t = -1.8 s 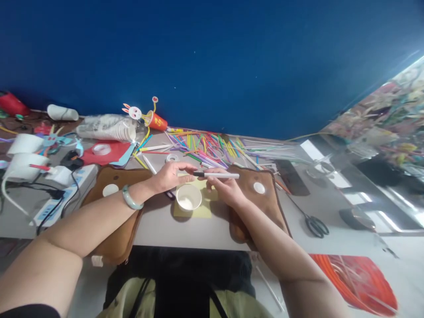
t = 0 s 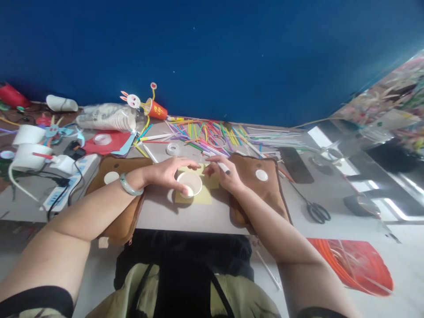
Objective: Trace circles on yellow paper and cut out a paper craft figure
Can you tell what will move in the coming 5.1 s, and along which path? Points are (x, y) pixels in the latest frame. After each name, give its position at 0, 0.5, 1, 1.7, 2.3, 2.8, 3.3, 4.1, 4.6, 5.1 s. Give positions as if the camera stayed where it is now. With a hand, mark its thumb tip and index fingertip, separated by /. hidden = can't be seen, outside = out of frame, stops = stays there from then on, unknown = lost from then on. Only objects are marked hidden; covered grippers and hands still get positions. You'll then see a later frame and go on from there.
white pen with black tip: (221, 165) (206, 171) (206, 172) (209, 167) (210, 167) (210, 166) (210, 166) (210, 166) (212, 166) (219, 244)
white paper cup: (189, 185) (187, 186) (186, 187) (190, 174) stops
left hand: (189, 194)/(200, 169) (183, 201)/(199, 180) (180, 201)/(196, 183) (188, 188)/(199, 165) (191, 183)/(197, 161) (191, 186)/(198, 165) stops
right hand: (211, 161)/(205, 161) (201, 185)/(197, 177) (202, 185)/(196, 177) (211, 179)/(201, 171) (212, 178)/(202, 171) (211, 178)/(201, 170) (209, 178)/(201, 171) (209, 178)/(201, 170) (208, 173)/(202, 167) (197, 237)/(188, 224)

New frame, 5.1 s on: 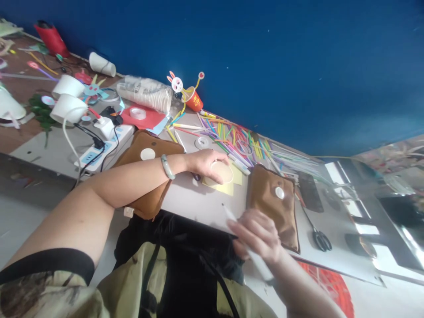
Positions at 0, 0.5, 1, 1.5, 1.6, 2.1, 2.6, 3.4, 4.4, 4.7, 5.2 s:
white pen with black tip: (249, 246) (207, 200) (206, 198) (206, 196) (206, 197) (210, 203) (216, 206) (239, 192) (230, 202) (222, 209) (203, 193)
right hand: (222, 233)/(217, 219) (212, 200)/(201, 196) (214, 198)/(204, 193) (212, 196)/(203, 192) (212, 197)/(204, 193) (215, 203)/(207, 197) (222, 207)/(212, 201) (234, 190)/(231, 188) (228, 201)/(225, 196) (220, 209)/(218, 201) (205, 198)/(201, 193)

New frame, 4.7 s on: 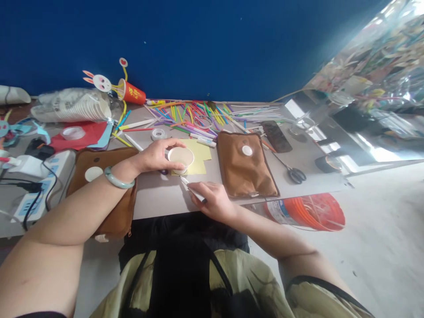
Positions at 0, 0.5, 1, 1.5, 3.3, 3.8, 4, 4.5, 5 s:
white pen with black tip: (194, 192) (174, 184) (173, 182) (185, 191) hidden hidden hidden hidden (194, 137)
right hand: (193, 192)/(188, 186) (177, 188)/(173, 185) (178, 186)/(173, 182) (189, 193)/(183, 187) unknown

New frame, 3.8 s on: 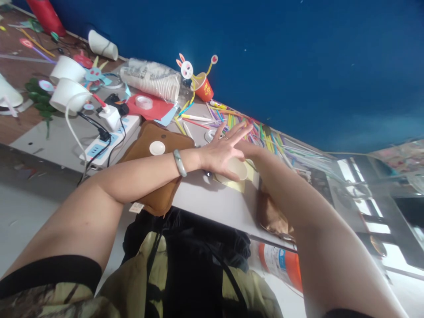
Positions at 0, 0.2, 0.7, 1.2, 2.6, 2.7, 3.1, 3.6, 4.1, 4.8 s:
white pen with black tip: hidden hidden hidden (255, 155) (254, 159) (253, 160) (253, 160) (252, 160) (252, 161) (259, 164)
white paper cup: (233, 170) (234, 170) (232, 170) (226, 167) (213, 123) (212, 122) (208, 120) (217, 108) (216, 103) (216, 103)
yellow paper sheet: (238, 184) (238, 184) (238, 184) (238, 184) (235, 166) (234, 169) (232, 169) (232, 169) (232, 169) (240, 164)
left hand: (237, 178)/(242, 164) (237, 178)/(242, 163) (237, 178)/(242, 163) (235, 179)/(240, 162) (233, 116)/(220, 116) (231, 116)/(219, 115) (224, 114)/(214, 111) (220, 111)/(212, 111) (222, 142)/(223, 140) (223, 144)/(222, 144)

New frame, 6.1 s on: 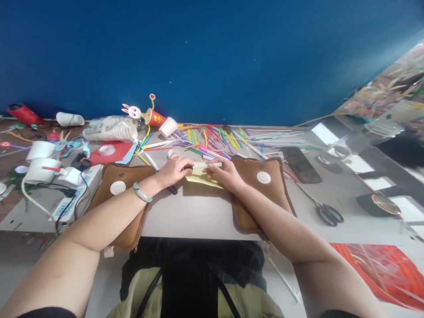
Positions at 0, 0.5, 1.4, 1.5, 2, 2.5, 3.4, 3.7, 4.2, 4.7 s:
white pen with black tip: (208, 165) (208, 168) (188, 139) (191, 146) stops
yellow paper sheet: (203, 176) (202, 173) (204, 182) (204, 182) (204, 182) (204, 182) (194, 174) (193, 175) stops
white tape roll: (174, 155) (174, 155) (174, 155) (174, 155) (168, 156) (167, 154) (201, 179) (197, 185) stops
purple thread snips: (172, 189) (172, 189) (172, 189) (172, 189) (172, 189) (172, 189) hidden hidden (169, 184) (158, 190)
left hand: (191, 169)/(193, 168) (194, 171)/(199, 161) (199, 196)/(195, 186) (200, 196)/(195, 186) (200, 195)/(196, 183) (198, 193)/(193, 184) (182, 174)/(183, 177) (182, 173)/(184, 174) (157, 179)/(166, 179) (168, 166)/(174, 170)
right hand: (207, 164)/(209, 166) (204, 167)/(206, 169) (189, 153)/(190, 147) (181, 154)/(181, 150) (162, 156)/(164, 154) (162, 158)/(164, 154) (205, 186)/(205, 184) (202, 190)/(201, 188) (200, 191)/(201, 190) (200, 192)/(201, 192)

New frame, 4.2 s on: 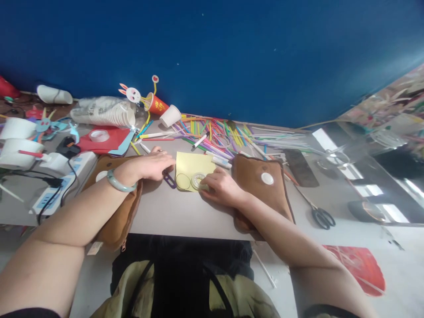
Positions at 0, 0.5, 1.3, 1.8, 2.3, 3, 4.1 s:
purple thread snips: (168, 178) (156, 184) hidden hidden hidden hidden hidden
left hand: (156, 172)/(166, 173) (169, 159)/(176, 163) (183, 173)/(184, 180) (179, 170)/(188, 177) (192, 177)/(194, 175) (189, 173)/(191, 172) (188, 172)/(189, 171)
right hand: (202, 188)/(203, 187) (202, 189)/(203, 189) (202, 191)/(204, 193) (201, 193)/(203, 192) (211, 180)/(211, 185) (241, 153)/(237, 154) (227, 145)/(229, 148)

